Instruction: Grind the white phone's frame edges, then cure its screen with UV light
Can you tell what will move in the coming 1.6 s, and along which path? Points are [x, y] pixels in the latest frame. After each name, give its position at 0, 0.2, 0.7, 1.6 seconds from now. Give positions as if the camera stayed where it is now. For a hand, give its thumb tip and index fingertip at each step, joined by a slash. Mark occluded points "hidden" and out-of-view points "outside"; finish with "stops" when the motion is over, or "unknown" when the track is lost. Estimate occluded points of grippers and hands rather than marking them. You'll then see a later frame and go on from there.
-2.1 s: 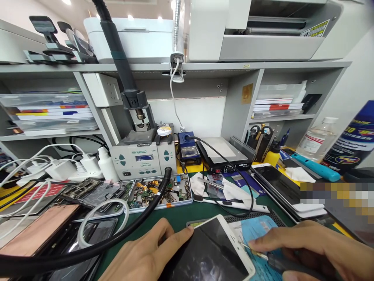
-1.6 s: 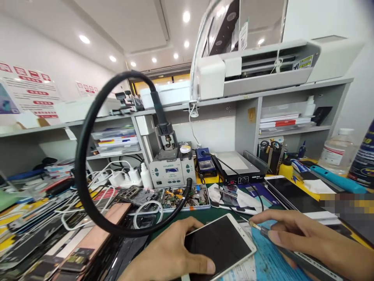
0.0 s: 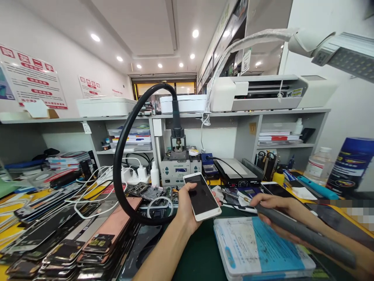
grey rotary grinding pen: [301, 232] [288, 212] [279, 216] [284, 199]
right hand: [256, 200]/[251, 203] [252, 194]/[248, 195] [262, 201]/[248, 211] [242, 194]/[237, 205]

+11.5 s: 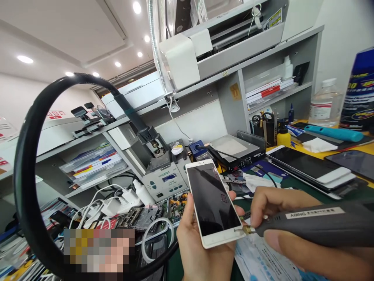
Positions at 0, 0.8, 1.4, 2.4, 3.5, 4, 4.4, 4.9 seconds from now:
white smartphone: [213, 201] [215, 205] [219, 207] [218, 205] stops
grey rotary grinding pen: [318, 224] [311, 215] [303, 181] [321, 178] [316, 176] [319, 177] [324, 183] [329, 184]
left hand: [195, 192]/[222, 189] [197, 194]/[221, 190] [201, 192]/[223, 192] [206, 191]/[225, 191] [207, 192]/[225, 195] [208, 193]/[226, 198] [208, 191]/[227, 197] [210, 194]/[224, 191]
right hand: [260, 227]/[255, 228] [252, 225]/[253, 232] [251, 212]/[248, 220] [252, 205]/[253, 210] [252, 200]/[254, 210] [252, 202]/[256, 211] [255, 212]/[257, 218] [253, 209]/[256, 217]

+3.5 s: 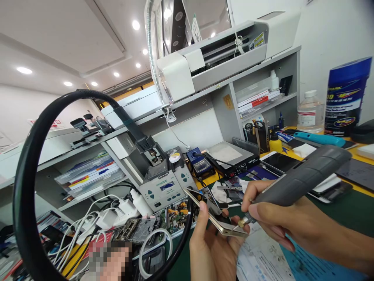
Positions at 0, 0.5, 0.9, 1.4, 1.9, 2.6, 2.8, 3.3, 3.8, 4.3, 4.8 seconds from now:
white smartphone: [213, 211] [214, 211] [213, 211] [215, 211] [217, 212] [217, 209] [218, 209] [219, 209] [214, 205] [227, 204] [226, 193]
grey rotary grinding pen: [299, 182] [301, 182] [305, 188] [309, 189] [313, 191] [318, 202] [316, 202] [318, 210] [315, 198] [308, 182] [308, 188]
left hand: [203, 199]/[222, 202] [204, 200]/[222, 205] [205, 199]/[223, 204] [206, 202]/[220, 198] [207, 205]/[222, 202] [206, 204]/[223, 199] [205, 203]/[225, 199] [228, 225]/[227, 200] [229, 224]/[225, 200] [252, 246]/[238, 198] [239, 219]/[239, 212]
right hand: [245, 206]/[248, 216] [245, 208]/[249, 217] [248, 218]/[250, 224] [245, 215]/[249, 223] [247, 219]/[251, 228] [249, 232]/[254, 235] [251, 232]/[254, 231] [256, 228]/[256, 231] [249, 198]/[253, 208] [234, 190]/[234, 193] [239, 182]/[237, 182]

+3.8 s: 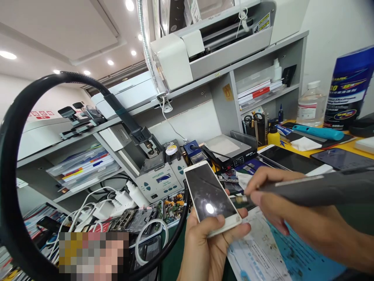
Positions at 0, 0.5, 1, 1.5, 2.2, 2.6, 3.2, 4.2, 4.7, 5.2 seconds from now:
white smartphone: [210, 197] [223, 196] [223, 185] [222, 184] [206, 178] [205, 185] [204, 198] [192, 198] [194, 200] [192, 203]
grey rotary grinding pen: [316, 190] [308, 174] [308, 180] [301, 184] [292, 189] [287, 190] [270, 170] [271, 164] stops
left hand: [224, 215]/[222, 192] [247, 237]/[234, 190] [234, 211]/[235, 203] [230, 212]/[234, 222] [223, 205]/[230, 210] [206, 196]/[219, 198] [208, 210]/[217, 193] [217, 209]/[193, 183] [223, 212]/[198, 184] [222, 212]/[197, 185]
right hand: [246, 190]/[249, 199] [230, 182]/[230, 185] [236, 174]/[234, 174] unknown

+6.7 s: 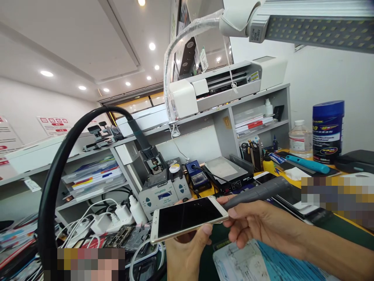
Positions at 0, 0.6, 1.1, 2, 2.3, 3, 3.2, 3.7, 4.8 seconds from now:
white smartphone: [188, 217] [188, 213] [187, 213] [189, 217] [191, 216] [189, 214] [188, 214] [191, 214] [197, 218]
grey rotary grinding pen: [257, 193] [264, 202] [263, 208] [280, 247] [281, 248] [280, 251] [280, 250] [276, 247] [276, 247]
left hand: [210, 222]/[188, 200] [198, 212]/[180, 202] [192, 208]/[182, 207] [190, 213]/[188, 197] [189, 214]/[186, 197] [190, 213]/[187, 198] [191, 214]/[187, 198] [198, 216]/[189, 199] [206, 217]/[193, 199]
right hand: [227, 211]/[218, 203] [225, 207]/[219, 197] [220, 211]/[215, 200] [226, 235]/[214, 209] [225, 237]/[214, 210] [227, 248]/[215, 209] [226, 247]/[214, 208] [229, 260]/[214, 208] [230, 254]/[211, 213]

